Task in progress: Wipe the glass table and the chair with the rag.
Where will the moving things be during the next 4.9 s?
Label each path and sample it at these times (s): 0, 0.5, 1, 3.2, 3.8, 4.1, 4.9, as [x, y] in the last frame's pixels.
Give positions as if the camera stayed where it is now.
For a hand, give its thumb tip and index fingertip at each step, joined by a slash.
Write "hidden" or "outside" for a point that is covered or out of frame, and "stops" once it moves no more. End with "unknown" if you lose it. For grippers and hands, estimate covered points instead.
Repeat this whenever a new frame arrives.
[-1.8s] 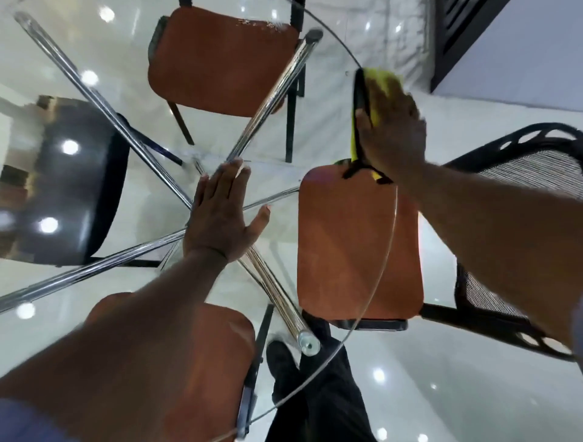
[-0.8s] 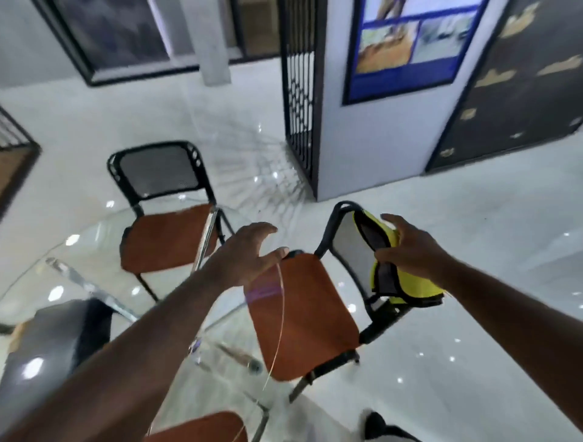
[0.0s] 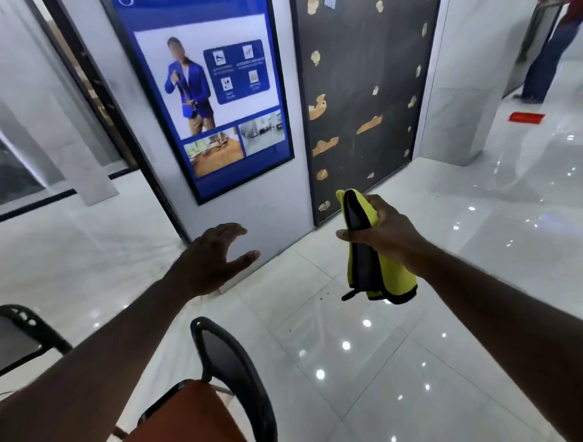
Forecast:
yellow and black rag: [373, 248] [318, 191] [258, 169] outside outside outside outside
left hand: [256, 249]/[245, 228] [237, 197]/[227, 189] [209, 180]/[194, 179] [65, 379]/[51, 422] [35, 432]/outside outside outside
right hand: [338, 233]/[354, 202] [305, 190]/[302, 164] [247, 171]/[239, 149] [3, 385]/outside [13, 413]/[5, 434] [7, 438]/outside outside

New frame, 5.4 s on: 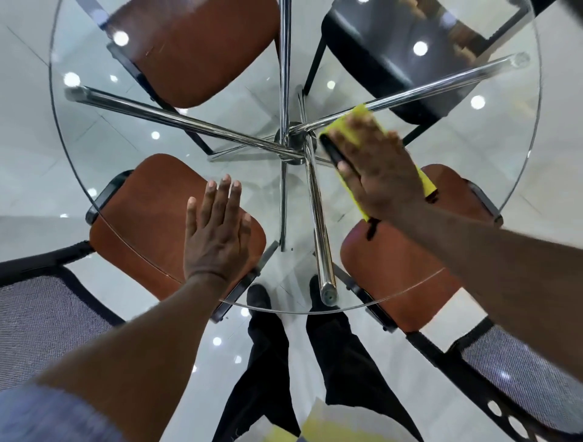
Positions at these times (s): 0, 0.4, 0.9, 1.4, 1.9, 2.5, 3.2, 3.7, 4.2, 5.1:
yellow and black rag: [376, 164] [347, 203] [358, 228] [322, 190] [356, 144] [344, 208] [334, 265] [331, 270] [381, 273] [363, 104]
right hand: [344, 162]/[342, 129] [320, 201]/[298, 179] [331, 246]/[306, 230] [295, 200]/[284, 168] [328, 129]/[331, 91] [313, 192]/[321, 156] [312, 256]/[308, 226] [302, 262]/[311, 229] [347, 245]/[372, 220] [333, 88]/[347, 51]

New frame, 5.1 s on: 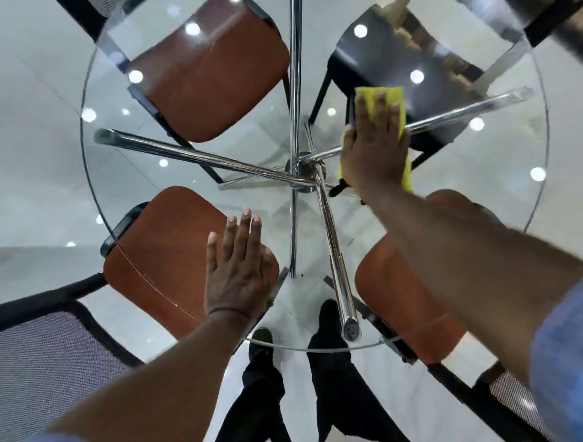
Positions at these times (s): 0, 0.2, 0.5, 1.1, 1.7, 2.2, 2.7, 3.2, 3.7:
yellow and black rag: [378, 141] [319, 199] [326, 128] [277, 192] [212, 240] [318, 331] [392, 312] [468, 275] outside
left hand: [262, 252]/[251, 218] [261, 252]/[250, 219] [262, 251]/[251, 218] [187, 290]/[154, 286] [165, 322]/[171, 323] [170, 308]/[177, 320] [302, 328]/[279, 285] [317, 327]/[305, 280] [393, 339]/[370, 284]
right hand: [348, 127]/[361, 94] [295, 215]/[273, 195] [289, 130]/[283, 99] [242, 194]/[225, 165] [176, 253]/[158, 221] [305, 340]/[273, 329] [355, 324]/[354, 287] [435, 275]/[458, 244] outside/[581, 332]

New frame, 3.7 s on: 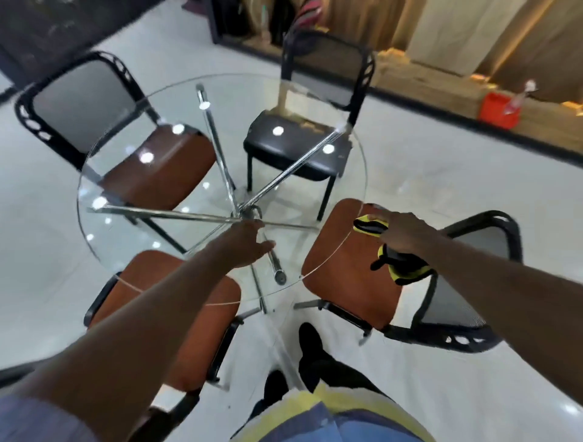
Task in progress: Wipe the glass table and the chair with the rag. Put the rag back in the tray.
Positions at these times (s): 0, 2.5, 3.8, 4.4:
yellow and black rag: [394, 248] outside outside outside
left hand: [275, 242]/[262, 225] outside outside [577, 12]/[562, 16]
right hand: [391, 236]/[370, 214] outside outside outside

